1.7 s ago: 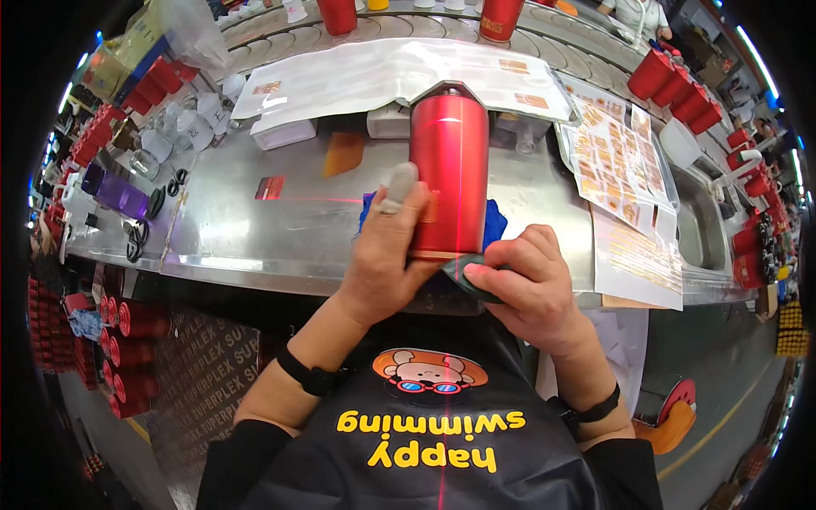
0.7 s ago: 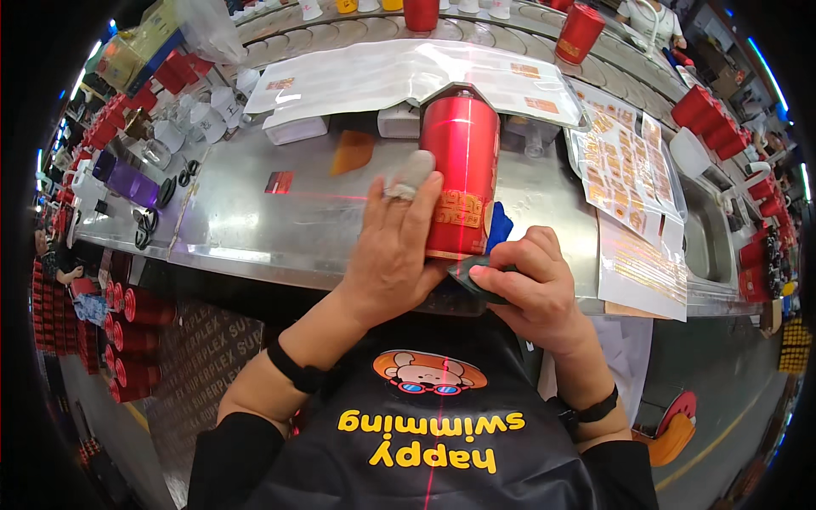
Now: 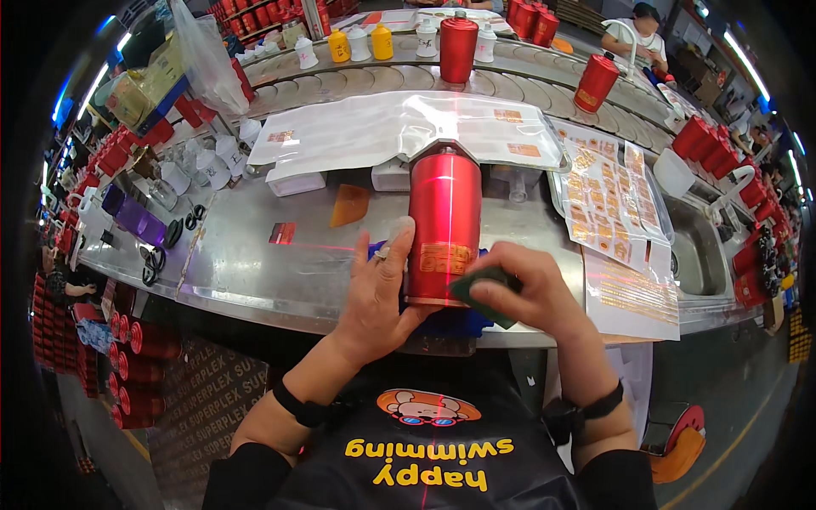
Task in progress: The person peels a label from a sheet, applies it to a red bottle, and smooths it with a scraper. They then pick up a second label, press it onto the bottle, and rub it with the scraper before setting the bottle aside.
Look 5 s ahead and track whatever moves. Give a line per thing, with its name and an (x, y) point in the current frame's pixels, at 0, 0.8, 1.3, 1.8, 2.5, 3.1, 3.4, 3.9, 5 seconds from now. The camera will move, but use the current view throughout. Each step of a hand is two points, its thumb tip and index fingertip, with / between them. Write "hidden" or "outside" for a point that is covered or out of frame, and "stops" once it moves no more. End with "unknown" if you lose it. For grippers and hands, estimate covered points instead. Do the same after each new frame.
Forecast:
red bottle with gold base band: (444, 227) (437, 234) (426, 238) (436, 237) (443, 241) (443, 240) (445, 240) (446, 239) (445, 229)
gold square-seal label: (507, 116) (507, 116) (507, 116) (507, 116) (507, 116) (507, 116) (538, 118) (523, 104) (416, 178)
left hand: (437, 308)/(405, 231) (425, 308)/(408, 243) (415, 325)/(389, 255) (436, 322)/(419, 259) (450, 336)/(434, 277) (452, 332)/(433, 273) (453, 331)/(437, 273) (451, 329)/(438, 271) (458, 314)/(415, 212)
right hand: (475, 290)/(475, 270) (673, 250)/(663, 233) (665, 236)/(670, 243) (648, 180)/(643, 175) (559, 122)/(561, 117) (545, 135)/(560, 146) (548, 133)/(564, 139) (547, 119)/(557, 120) (464, 203)/(475, 194)

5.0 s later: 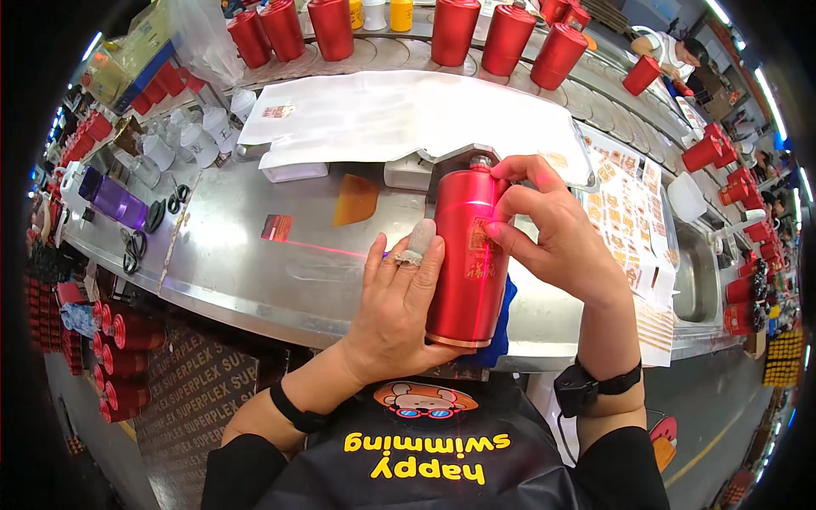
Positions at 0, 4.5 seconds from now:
red bottle with gold base band: (468, 255) (577, 242)
gold square-seal label: (479, 249) (587, 224)
right hand: (494, 230)/(507, 222) (713, 405)/(766, 365)

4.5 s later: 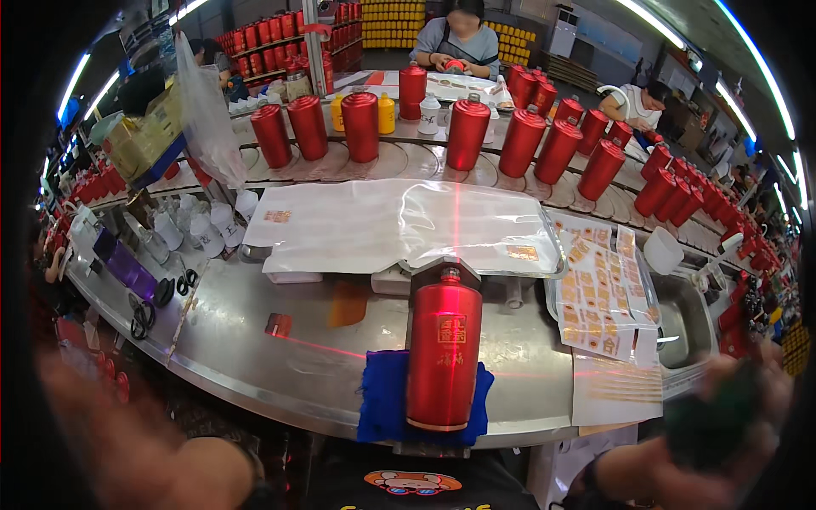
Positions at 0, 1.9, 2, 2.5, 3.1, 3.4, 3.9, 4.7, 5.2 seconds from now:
red bottle with gold base band: (444, 352) (439, 353) (438, 354) (438, 352) (430, 349) (426, 346) (417, 342) stops
dark green scraper: (709, 421) (482, 317) (482, 319) (479, 324) (465, 400) (450, 401) (440, 396) (454, 369) (402, 379)
gold square-seal label: (451, 339) (446, 340) (445, 341) (445, 338) (439, 331) (435, 328) (429, 323) stops
left hand: outside/(72, 283) (431, 320)/(417, 280) (434, 326)/(417, 280) (438, 335)/(407, 281) (428, 333)/(398, 278) unknown
right hand: (660, 452)/(709, 405) (462, 314)/(468, 288) (459, 318)/(467, 287) (448, 331)/(469, 283) (466, 375)/(466, 368) (455, 377)/(455, 369) (444, 370)/(447, 363) (442, 354)/(451, 339) (389, 381)/(390, 370)

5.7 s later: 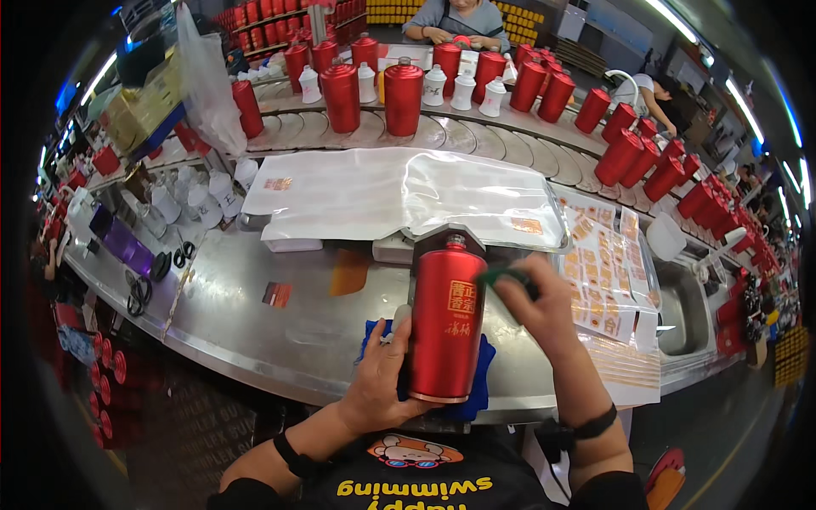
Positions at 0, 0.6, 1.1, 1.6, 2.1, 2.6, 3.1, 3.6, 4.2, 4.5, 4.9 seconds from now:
red bottle with gold base band: (447, 321) (444, 321) (474, 323) (478, 350) (155, 429) (144, 425) (142, 417) hidden hidden hidden hidden
red embossed bottle: hidden hidden hidden hidden hidden (359, 113) (449, 99) (495, 107) (477, 350) (482, 338) (463, 334)
dark green scraper: (505, 279) (513, 313) (552, 326) (574, 387) (515, 316) (524, 221) hidden hidden (529, 327) hidden hidden
gold square-seal label: (460, 307) (458, 302) (490, 302) (501, 341) hidden hidden hidden hidden hidden hidden hidden
left hand: (443, 405)/(408, 317) (455, 298)/(458, 246) (488, 245)/(488, 255) (469, 260)/(475, 263) (128, 423)/(121, 422) (125, 413)/(125, 416) (135, 414)/(120, 408) (250, 328)/(223, 295) (490, 323)/(487, 300) (492, 314)/(486, 299) (474, 315)/(469, 284)
right hand: (489, 311)/(496, 297) (509, 304)/(517, 297) (547, 331)/(555, 300) (575, 392)/(584, 362) (527, 290)/(511, 252) (531, 195)/(514, 172) (470, 69)/(466, 56) (513, 76)/(526, 76) (525, 280)/(506, 269) (521, 280)/(505, 269) (592, 268)/(586, 254)

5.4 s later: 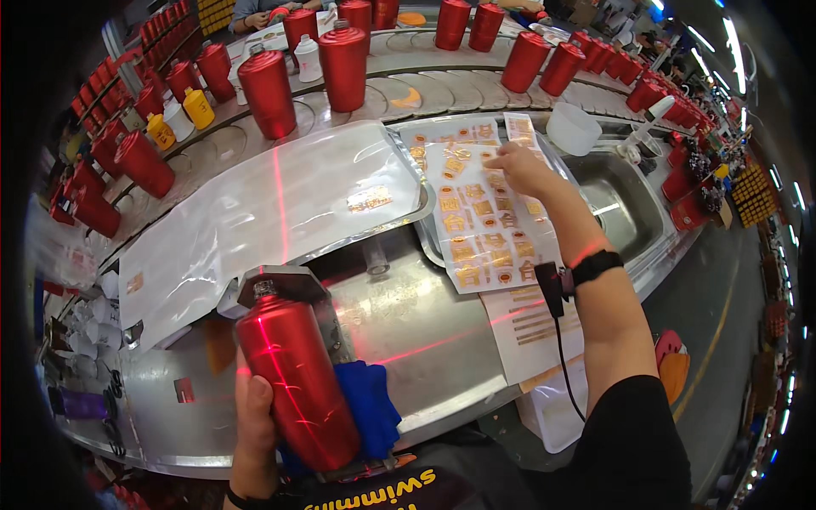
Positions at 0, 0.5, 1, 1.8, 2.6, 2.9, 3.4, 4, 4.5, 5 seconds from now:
red embossed bottle: (297, 380) (299, 381) (302, 381) (273, 432) (273, 432) (297, 384) (291, 387) (288, 390) stops
gold two-character label: (455, 162) (431, 153) (441, 133) (250, 433) (234, 400) (311, 195) (200, 288) (264, 395) (251, 389) (252, 389)
left hand: (253, 379)/(270, 326) (261, 385)/(271, 325) (268, 379)/(273, 321) (251, 374)/(248, 353) (277, 363)/(265, 335) (272, 359)/(264, 312) (257, 356)/(283, 309) (299, 392)/(254, 322) (286, 391)/(254, 320) (287, 390)/(249, 318)
right hand: (508, 172)/(487, 166) (442, 148)/(445, 124) (455, 122)/(458, 115) (307, 402)/(295, 370) (289, 305)/(288, 288) (323, 167)/(327, 158) (297, 219)/(310, 201) (282, 339)/(287, 324) (276, 330)/(282, 315) (273, 333)/(284, 318)

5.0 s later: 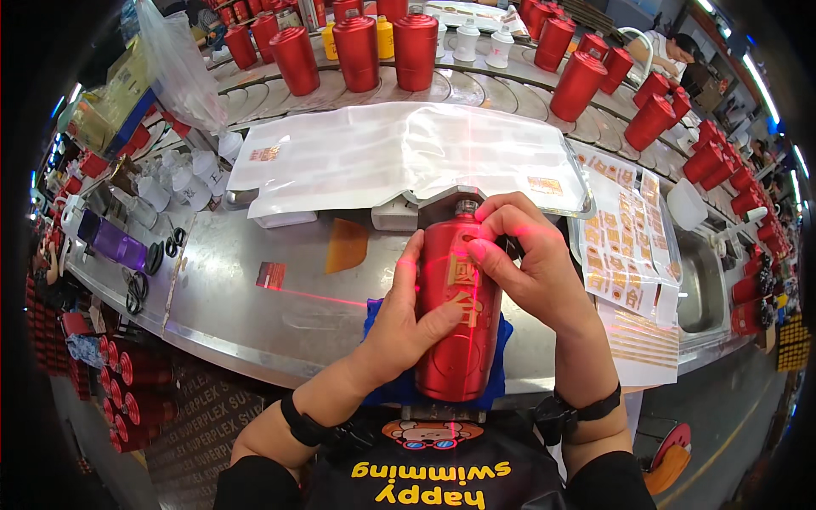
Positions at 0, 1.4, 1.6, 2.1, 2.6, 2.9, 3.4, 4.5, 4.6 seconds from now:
dark green scraper: (509, 249) (514, 291) (511, 290) (509, 288) (512, 283) (511, 287) (509, 288) hidden hidden
left hand: (464, 306)/(423, 232) (457, 293)/(430, 231) (448, 291)/(421, 230) (457, 265)/(431, 221) (463, 259)/(434, 221) (458, 265)/(435, 224) (459, 257)/(433, 220) (453, 244)/(437, 212) (455, 242)/(440, 212)
right hand: (472, 249)/(485, 242) (499, 282)/(498, 246) (491, 284)/(492, 244) (489, 285)/(489, 241) (493, 277)/(490, 240) (485, 289)/(490, 243) (486, 284)/(488, 239) (498, 278)/(487, 241) (499, 278)/(489, 239)

